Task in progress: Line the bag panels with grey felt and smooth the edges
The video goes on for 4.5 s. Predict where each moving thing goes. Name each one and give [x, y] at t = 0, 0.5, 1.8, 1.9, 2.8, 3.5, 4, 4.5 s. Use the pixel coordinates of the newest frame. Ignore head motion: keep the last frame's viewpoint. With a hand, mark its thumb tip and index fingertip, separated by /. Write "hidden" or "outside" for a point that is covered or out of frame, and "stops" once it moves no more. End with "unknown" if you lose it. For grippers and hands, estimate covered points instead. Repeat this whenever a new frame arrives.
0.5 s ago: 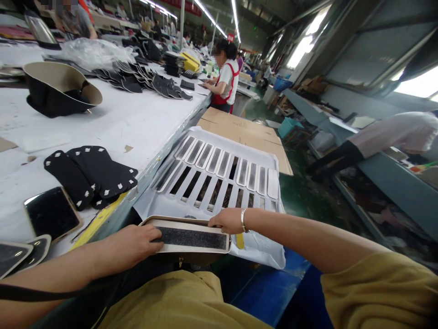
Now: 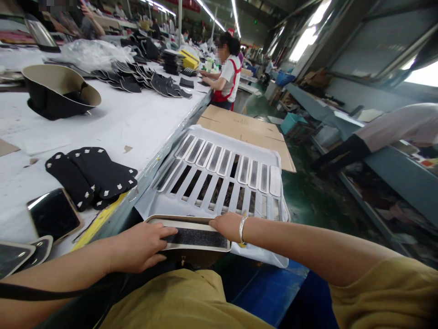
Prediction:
left hand: [164, 257]/[172, 249] [196, 266]/[213, 238] [194, 262]/[211, 242] [195, 267]/[211, 241] [199, 266]/[219, 239] [202, 276]/[219, 239] [151, 248]/[154, 245] [201, 270]/[212, 244]
right hand: [222, 232]/[214, 229] [226, 234]/[217, 235] [228, 236]/[236, 244] [229, 236]/[237, 245] [228, 235]/[236, 246] [225, 238]/[224, 241] unknown

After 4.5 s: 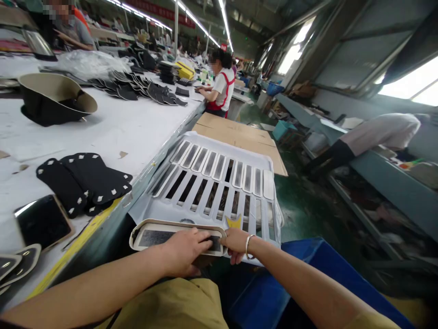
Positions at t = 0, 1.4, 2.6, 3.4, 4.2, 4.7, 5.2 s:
left hand: [195, 272]/[205, 245] [204, 254]/[213, 244] stops

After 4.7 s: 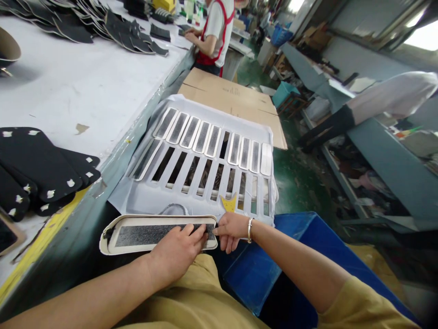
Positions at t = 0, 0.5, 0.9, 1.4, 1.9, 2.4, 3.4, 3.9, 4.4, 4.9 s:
black bag with grey felt-lined base panel: [159, 235] [162, 237] [168, 240] [174, 235] [176, 235] [177, 235] [177, 233] [176, 235] [172, 234] [172, 235]
left hand: [196, 250]/[208, 237] [197, 253]/[208, 239] [170, 256]/[178, 226] [111, 230]/[102, 249] [114, 229]/[107, 250] [106, 229]/[107, 240] [117, 229]/[111, 232] [121, 223]/[112, 230] [121, 230]/[108, 228] [123, 232]/[115, 230]

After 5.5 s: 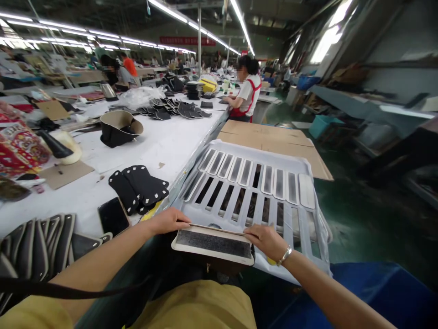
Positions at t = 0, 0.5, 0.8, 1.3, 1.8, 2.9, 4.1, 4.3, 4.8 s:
left hand: [187, 225]/[192, 225] [187, 225]/[188, 231] [188, 227]/[189, 232] [184, 228]/[188, 233] [179, 234]/[192, 229] [189, 228]/[190, 229] [224, 233]/[229, 238] [223, 232]/[228, 238] [215, 230]/[222, 235]
right hand: [245, 234]/[242, 237] [245, 233]/[244, 240] [247, 235]/[247, 242] [245, 237]/[245, 243] [244, 238]/[244, 245] [247, 247]/[240, 236] [236, 234]/[231, 234] [233, 234]/[228, 234] [225, 232]/[219, 232]

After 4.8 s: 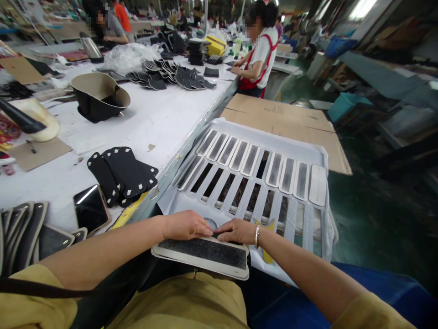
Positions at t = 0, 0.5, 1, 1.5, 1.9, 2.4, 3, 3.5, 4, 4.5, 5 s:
left hand: [205, 236]/[214, 241] [196, 234]/[203, 236] [189, 232]/[197, 233] [176, 232]/[190, 231] [174, 230]/[186, 229] [171, 230]/[182, 225] [170, 225]/[177, 225] [167, 223]/[174, 220] [168, 226]/[176, 218] [152, 236]/[162, 220] [222, 278]/[225, 275]
right hand: [217, 239]/[212, 234] [209, 237]/[203, 232] [197, 234]/[192, 230] [197, 232]/[191, 227] [190, 228]/[185, 227] [180, 229]/[176, 228] [178, 227]/[175, 226] [173, 225]/[171, 225] [173, 223]/[173, 229] [204, 214]/[201, 214] [247, 284]/[243, 280]

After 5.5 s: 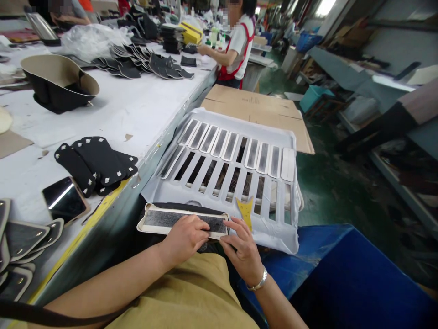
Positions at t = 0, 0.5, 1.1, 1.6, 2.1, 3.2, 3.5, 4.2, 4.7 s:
left hand: [208, 238]/[210, 241] [209, 238]/[208, 243] [213, 233]/[211, 234] [210, 235]/[210, 234] [199, 236]/[198, 240] [182, 237]/[185, 231] [183, 233]/[187, 231] [163, 232]/[171, 232] [166, 232]/[171, 231]
right hand: [224, 240]/[220, 242] [224, 239]/[219, 242] [223, 238]/[221, 242] [223, 236]/[225, 225] [219, 255]/[213, 241] [211, 254]/[202, 238] [210, 253]/[201, 238] [196, 232]/[195, 238] [195, 235]/[192, 237]

